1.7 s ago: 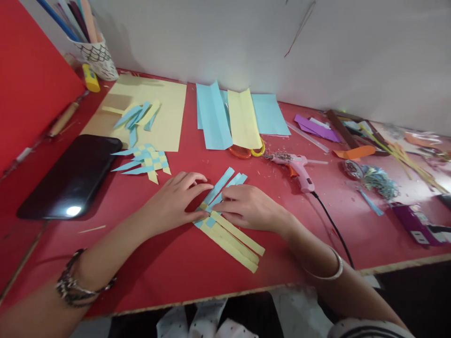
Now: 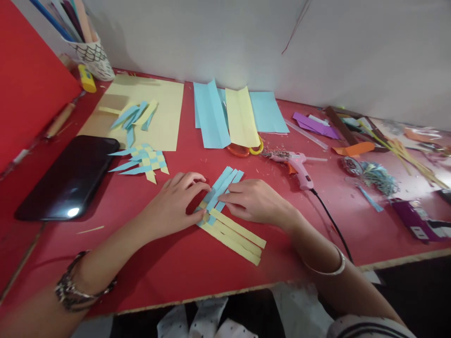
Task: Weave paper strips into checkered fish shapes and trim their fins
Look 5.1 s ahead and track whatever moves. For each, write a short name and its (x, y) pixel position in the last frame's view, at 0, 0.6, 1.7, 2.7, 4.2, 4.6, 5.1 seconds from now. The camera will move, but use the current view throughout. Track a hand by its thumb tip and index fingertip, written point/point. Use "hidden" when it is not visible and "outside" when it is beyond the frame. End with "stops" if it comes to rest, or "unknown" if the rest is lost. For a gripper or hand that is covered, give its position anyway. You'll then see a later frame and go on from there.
blue and yellow paper weave with long untrimmed strips: (215, 215) (215, 215) (215, 214) (217, 214) (225, 201) (221, 225) (193, 189)
left hand: (204, 207)/(209, 194) (206, 209)/(210, 194) (205, 209)/(209, 192) (207, 207)/(199, 209) (204, 230)/(235, 240) (208, 235)/(218, 235) (167, 199)/(186, 196)
right hand: (229, 199)/(222, 204) (233, 194)/(224, 194) (243, 179)/(236, 178) (248, 172)/(241, 167) (279, 157)/(276, 145) (294, 150)/(288, 142) (272, 164)/(262, 165)

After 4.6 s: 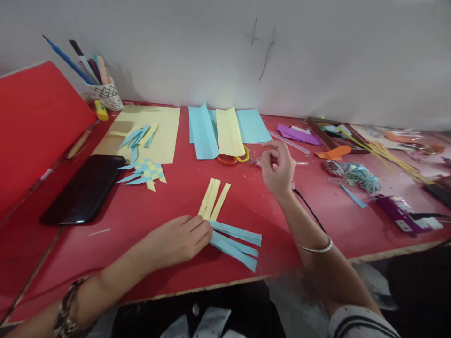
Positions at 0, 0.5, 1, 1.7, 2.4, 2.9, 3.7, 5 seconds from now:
blue and yellow paper weave with long untrimmed strips: (211, 223) (184, 192) (199, 199) stops
left hand: (198, 231)/(209, 233) (162, 200)/(180, 199) (190, 213)/(194, 206) (193, 216)/(198, 189) (192, 216)/(197, 198) (193, 216)/(198, 200) (187, 204)/(191, 208) (209, 223)/(197, 212)
right hand: (266, 154)/(261, 149) (251, 168)/(243, 169) (255, 168)/(246, 170) (234, 206)/(226, 184) (208, 200)/(207, 193) (207, 211)/(206, 191) (210, 219)/(204, 202) (229, 211)/(226, 208)

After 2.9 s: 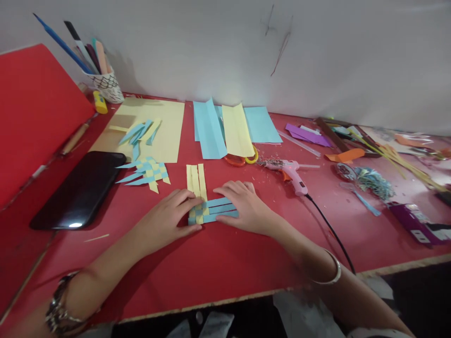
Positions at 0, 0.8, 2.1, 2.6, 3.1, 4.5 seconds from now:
pink hot glue gun: (290, 170) (290, 170) (290, 170) (290, 170) (290, 170) (250, 201)
left hand: (200, 222)/(204, 204) (194, 209)/(197, 213) (217, 230)/(204, 217) (217, 225)/(205, 216) (207, 212)/(203, 214) (188, 200)/(182, 227)
right hand: (215, 217)/(214, 195) (219, 226)/(212, 207) (239, 217)/(235, 214) (240, 208)/(243, 217) (268, 193)/(265, 193) (248, 222)/(257, 205)

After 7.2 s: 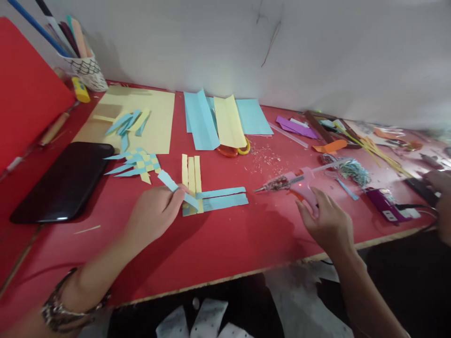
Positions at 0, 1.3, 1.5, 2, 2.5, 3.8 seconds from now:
pink hot glue gun: (300, 183) (281, 160) stops
left hand: (182, 189)/(182, 209) (203, 214)/(195, 206) stops
right hand: (300, 200)/(304, 190) (237, 190)/(230, 188) (241, 195)/(234, 191) (242, 197)/(236, 195) (242, 198)/(234, 202) (233, 215)/(227, 207)

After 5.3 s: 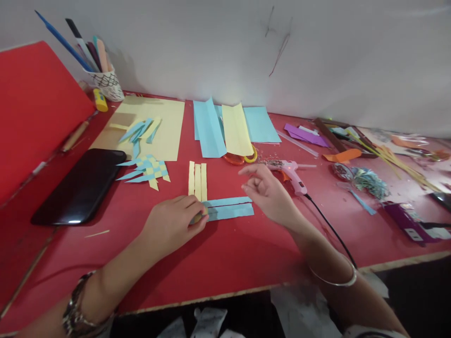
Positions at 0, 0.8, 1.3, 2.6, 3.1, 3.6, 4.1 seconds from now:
pink hot glue gun: (290, 170) (290, 170) (290, 170) (290, 170) (290, 170) (289, 169) (271, 177)
left hand: (201, 213)/(198, 217) (202, 204)/(203, 203) (200, 202)/(202, 203) (194, 195)/(200, 198) (194, 197)/(196, 206) (192, 198)/(190, 220) (192, 199)/(190, 221)
right hand: (247, 187)/(241, 176) (231, 200)/(229, 205) (236, 198)/(231, 205) (212, 222)/(208, 202) (217, 225)/(211, 214) (291, 181)/(292, 180) (266, 198)/(272, 185)

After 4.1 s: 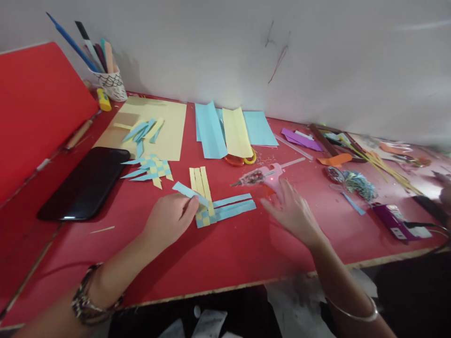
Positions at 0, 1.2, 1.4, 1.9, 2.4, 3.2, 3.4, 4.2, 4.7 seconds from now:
pink hot glue gun: (270, 177) (256, 190) (262, 188) (278, 188) (289, 187) (289, 170) stops
left hand: (197, 197)/(193, 218) (194, 195)/(194, 216) (194, 195)/(194, 215) (193, 196)/(194, 215) (194, 196)/(194, 215) (196, 196)/(194, 216) (197, 197)/(194, 217) (205, 206)/(206, 202) (208, 209)/(210, 205)
right hand: (265, 197)/(271, 185) (260, 203)/(260, 193) (266, 203)/(265, 193) (280, 203)/(278, 192) (292, 202)/(291, 193) unknown

